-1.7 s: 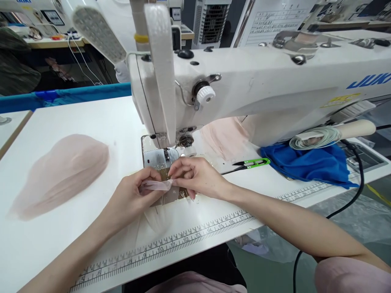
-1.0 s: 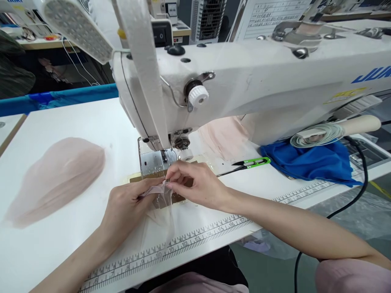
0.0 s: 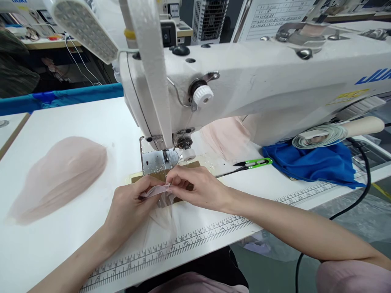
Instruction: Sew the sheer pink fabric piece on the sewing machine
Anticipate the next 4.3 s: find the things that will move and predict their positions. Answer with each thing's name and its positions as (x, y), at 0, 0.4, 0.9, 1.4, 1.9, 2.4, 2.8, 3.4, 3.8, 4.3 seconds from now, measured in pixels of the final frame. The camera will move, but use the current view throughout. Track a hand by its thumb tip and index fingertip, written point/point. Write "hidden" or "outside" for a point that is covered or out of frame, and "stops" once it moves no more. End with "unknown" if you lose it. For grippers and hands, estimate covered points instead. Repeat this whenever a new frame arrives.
sheer pink fabric piece: (162, 207) (157, 218) (163, 196) (169, 190) (168, 185) (170, 185) (169, 184) (167, 183) (165, 178) (161, 169)
left hand: (161, 187)/(163, 190) (167, 192)/(164, 199) (163, 183)/(159, 164) (166, 189)/(176, 176) (166, 181)/(173, 167) (166, 181)/(173, 166) (165, 180)/(173, 167) (164, 183)/(167, 175) (148, 185)/(157, 193) (166, 174)/(162, 182)
right hand: (168, 188)/(168, 187) (170, 189)/(170, 192) (174, 175)/(173, 180) (178, 167)/(170, 168) (182, 170)/(174, 167) (182, 170)/(174, 166) (182, 169)/(175, 166) (181, 172)/(169, 173) (179, 175)/(177, 179) (177, 161)/(175, 163)

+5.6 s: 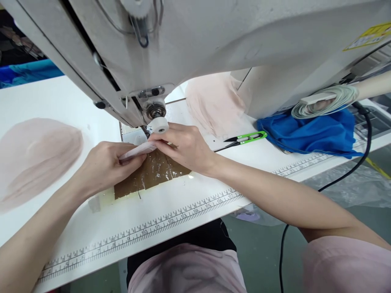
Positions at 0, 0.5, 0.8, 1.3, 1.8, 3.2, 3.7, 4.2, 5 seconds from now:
sheer pink fabric piece: (139, 148) (147, 160) (149, 159) (148, 155) (144, 149) (143, 147) (142, 146) (144, 163) (152, 154)
left hand: (142, 157)/(136, 166) (146, 173)/(149, 166) (142, 175)/(156, 162) (141, 171)/(154, 156) (138, 157)/(151, 145) (136, 157)/(148, 145) (146, 166)/(141, 140) (128, 157)/(139, 145) (130, 162)/(153, 151)
right hand: (153, 138)/(149, 140) (160, 154)/(164, 162) (161, 157)/(161, 164) (158, 154)/(161, 161) (157, 144)/(157, 154) (158, 141)/(158, 149) (160, 140)/(158, 146) (152, 152)/(146, 157) (161, 146)/(152, 134)

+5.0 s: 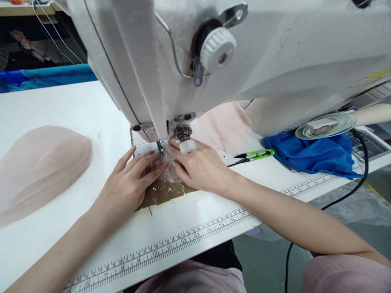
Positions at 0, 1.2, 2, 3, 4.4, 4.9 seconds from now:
sheer pink fabric piece: (166, 168) (167, 166) (166, 161) (165, 161) (163, 155) (159, 151)
left hand: (145, 176)/(167, 165) (147, 178)/(167, 163) (156, 176)/(163, 162) (153, 182)/(166, 165) (152, 178)/(165, 161) (152, 171)/(161, 153)
right hand: (176, 160)/(167, 147) (174, 160)/(166, 148) (170, 175)/(168, 165) (173, 168)/(171, 175) (171, 169)/(167, 169) (168, 168)/(165, 161)

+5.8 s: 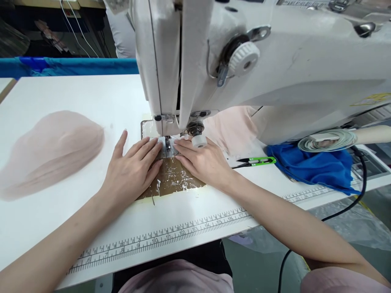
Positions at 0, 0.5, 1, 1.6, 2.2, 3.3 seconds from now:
sheer pink fabric piece: (166, 146) (167, 182) (161, 204) (156, 208) (156, 203) (187, 234)
left hand: (159, 161)/(164, 144) (156, 172)/(157, 182) (152, 175)/(140, 188) (149, 174)/(139, 192) (147, 166)/(136, 186) (146, 179)/(150, 169)
right hand: (178, 155)/(175, 151) (185, 191)/(173, 173) (179, 191)/(177, 188) (178, 191)/(179, 187) (179, 189)/(178, 190) (185, 186)/(175, 177)

